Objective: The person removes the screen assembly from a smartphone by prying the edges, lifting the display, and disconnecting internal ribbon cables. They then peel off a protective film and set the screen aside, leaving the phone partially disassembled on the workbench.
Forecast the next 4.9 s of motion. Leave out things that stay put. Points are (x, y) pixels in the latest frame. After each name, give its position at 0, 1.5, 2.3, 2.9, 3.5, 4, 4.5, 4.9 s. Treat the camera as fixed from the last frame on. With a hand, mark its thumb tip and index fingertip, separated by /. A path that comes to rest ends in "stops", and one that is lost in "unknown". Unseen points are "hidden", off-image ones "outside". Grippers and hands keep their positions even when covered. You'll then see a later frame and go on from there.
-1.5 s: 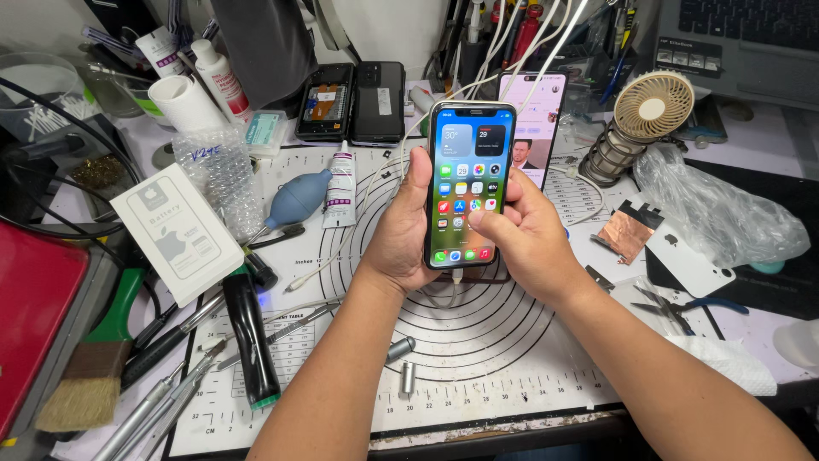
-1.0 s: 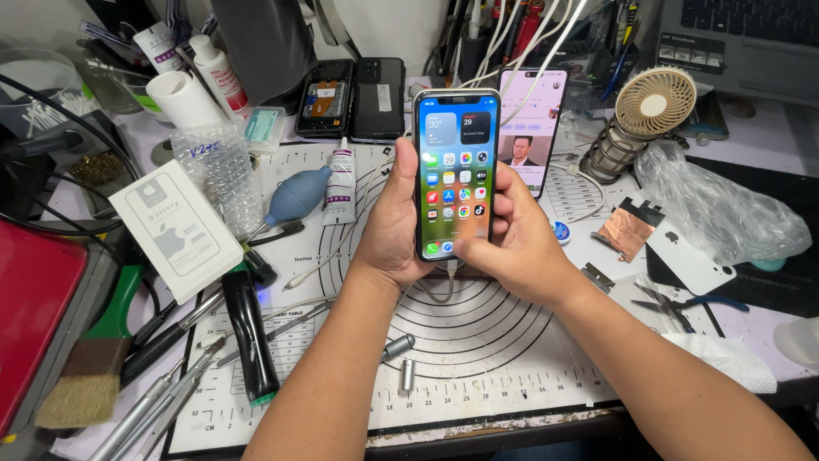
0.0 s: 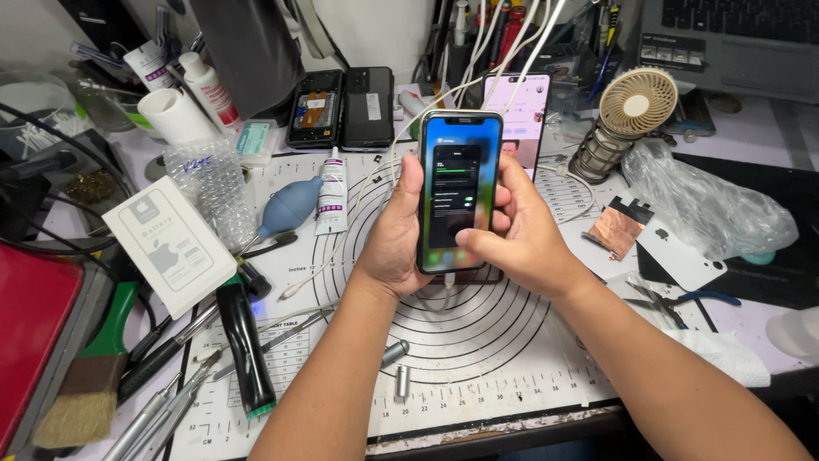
right hand: (466, 237)/(470, 157) (518, 190)/(476, 170) (489, 203)/(468, 171) (475, 246)/(464, 173) (472, 245)/(465, 174) (491, 218)/(467, 178) (494, 202)/(464, 175) (498, 186)/(461, 169)

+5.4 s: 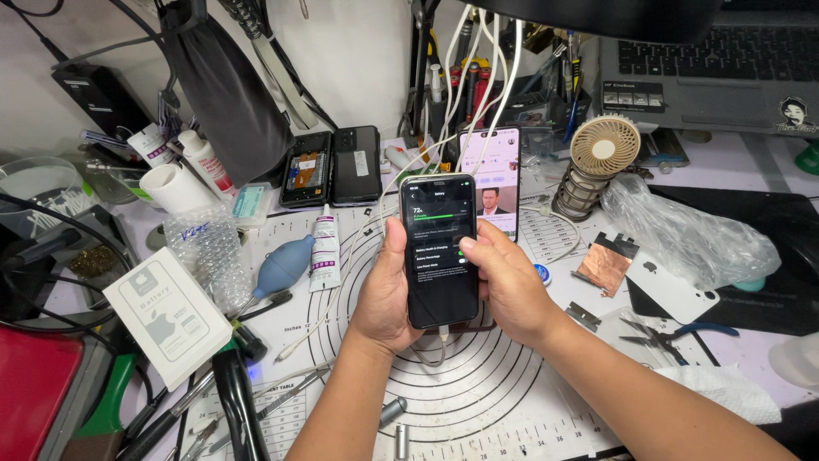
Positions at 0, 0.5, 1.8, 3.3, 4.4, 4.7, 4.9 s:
smartphone with black front and silver edge: (440, 251) (442, 251) (421, 240) stops
left hand: (387, 221)/(453, 221) (386, 217)/(468, 226) (359, 214)/(455, 224) (355, 215)/(449, 216) (358, 217)/(448, 220) (360, 219)/(450, 221) (358, 212)/(454, 218)
right hand: (473, 244)/(448, 232) (498, 221)/(456, 238) (436, 309)/(433, 226) (509, 245)/(462, 209) (500, 247)/(455, 208) stops

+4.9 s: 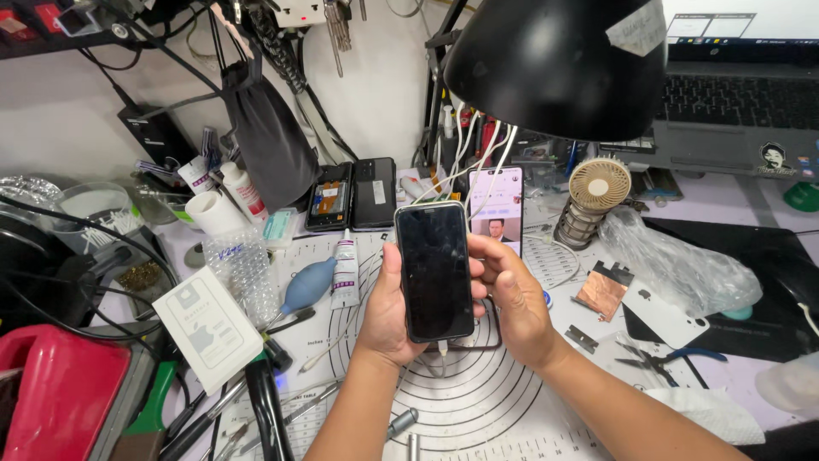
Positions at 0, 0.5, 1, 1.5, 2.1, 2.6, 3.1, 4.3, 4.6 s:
smartphone with black front and silver edge: (435, 271) (437, 270) (434, 270) (440, 275) (471, 366) (467, 385) (473, 384) (446, 389) (473, 387)
gray precision screwdriver: (402, 423) (402, 423) (402, 423) (402, 423) (402, 423) (402, 423) (402, 423) (373, 375) (368, 366)
small silver knife cap: (413, 447) (413, 447) (413, 447) (413, 447) (413, 447) (413, 447) (413, 447) (358, 393) (344, 379)
left hand: (380, 242)/(463, 249) (383, 239)/(461, 240) (381, 244)/(462, 246) (432, 286)/(462, 253) (465, 380)/(481, 373) (463, 396)/(481, 377) (462, 383)/(464, 343) outside/(379, 441) (372, 382)/(372, 347)
right hand: (506, 276)/(464, 242) (506, 260)/(465, 235) (524, 264)/(470, 239) (546, 261)/(483, 245) (657, 200)/(582, 197) (591, 207)/(551, 220) (460, 345)/(450, 326) (447, 442)/(398, 366) (428, 406)/(404, 332)

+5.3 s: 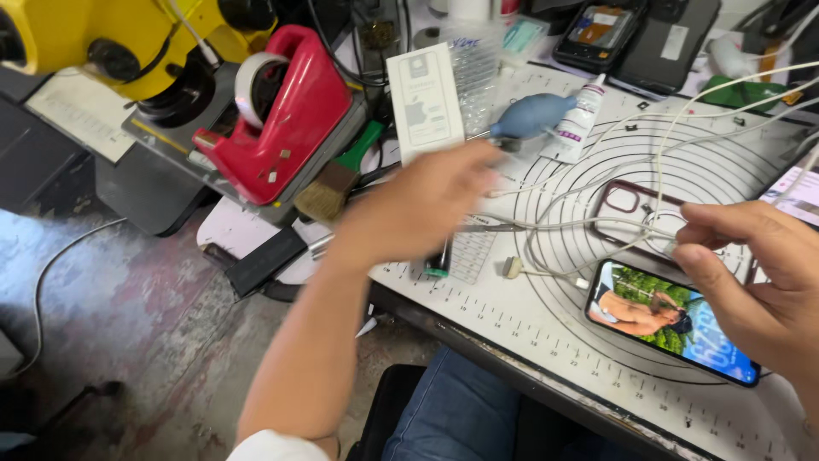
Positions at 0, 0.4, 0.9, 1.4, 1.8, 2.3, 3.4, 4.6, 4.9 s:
gray precision screwdriver: (438, 197) (375, 187) (357, 190) stops
small silver knife cap: hidden hidden hidden hidden hidden (647, 174) (677, 182) (717, 92) (590, 121)
silver craft knife: (351, 235) (351, 235) (351, 235) (347, 221) (441, 148) (789, 178) (761, 196) (670, 99) (571, 125)
left hand: (494, 183)/(500, 171) (341, 228)/(352, 180) (318, 234)/(331, 198) (347, 230)/(335, 216) (440, 126)/(442, 118) (694, 192)/(715, 167) (707, 190)/(718, 175) (651, 105)/(642, 99) (559, 134)/(554, 125)
right hand: (677, 242)/(684, 213) (654, 252)/(660, 232) (703, 236)/(714, 219) outside outside (813, 205)/(816, 179) (775, 214)/(791, 178) (763, 229)/(818, 156) (726, 392)/(731, 282)

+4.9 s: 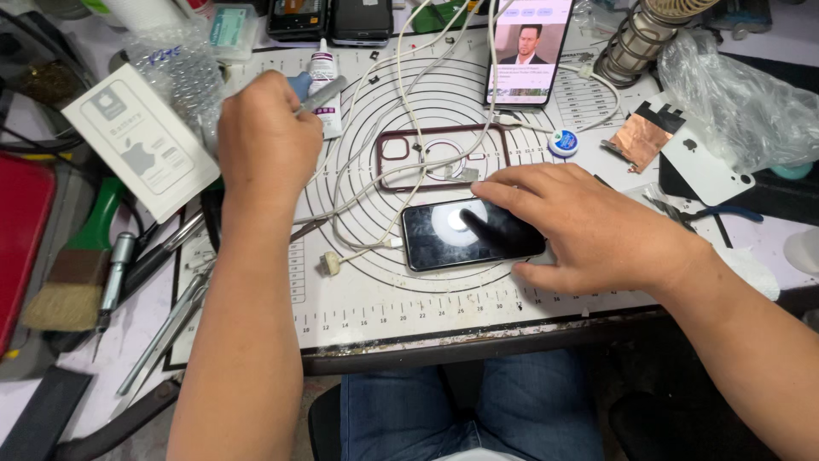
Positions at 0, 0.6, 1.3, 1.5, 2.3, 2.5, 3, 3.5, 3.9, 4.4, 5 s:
silver craft knife: (315, 100) (305, 116) stops
black and green rotary tool: (212, 220) (218, 229) (109, 218) (63, 228) (55, 248) (55, 248) hidden hidden hidden hidden hidden
bunch of white charging cables: (409, 115) (409, 115) (409, 115) (405, 100) (360, 83) (368, 79) (364, 94) stops
left hand: (304, 115)/(293, 109) (248, 245)/(185, 203) (113, 262)/(78, 241) (76, 276)/(42, 259) (399, 173)/(369, 143) (363, 152)/(363, 138) (398, 156)/(394, 122) (447, 269)/(462, 179) (428, 265)/(452, 177) stops
right hand: (524, 269)/(484, 184) (523, 266)/(492, 175) (487, 122)/(479, 79) (458, 116)/(453, 86) (356, 22)/(357, 15) (357, 22)/outside (548, 216)/(530, 160) (563, 266)/(556, 181) (526, 259)/(486, 174) (527, 256)/(484, 171) (529, 261)/(491, 169)

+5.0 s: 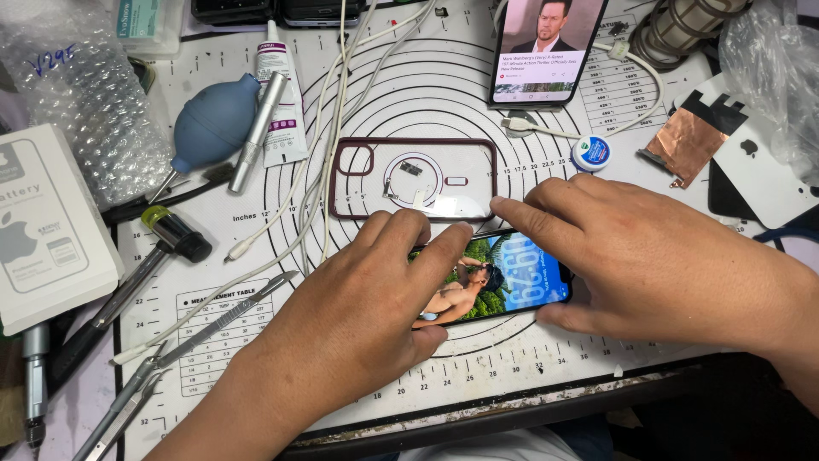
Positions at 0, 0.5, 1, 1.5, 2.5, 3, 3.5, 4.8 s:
smartphone with black front and silver edge: (489, 279) (485, 281) (477, 274) (483, 277) (489, 277) (490, 280) (480, 276) (486, 298)
left hand: (429, 337)/(459, 236) (432, 314)/(419, 259) (415, 333)/(414, 316) (416, 326)/(416, 320) (420, 303)/(419, 305) (421, 296)/(420, 302) (423, 322)/(425, 316) (414, 296)/(411, 258)
right hand: (554, 324)/(502, 203) (553, 325)/(522, 227) (562, 312)/(555, 276) (582, 287)/(560, 280) (524, 323)/(531, 187) (524, 323)/(524, 191) (572, 289)/(558, 281) (572, 346)/(559, 323)

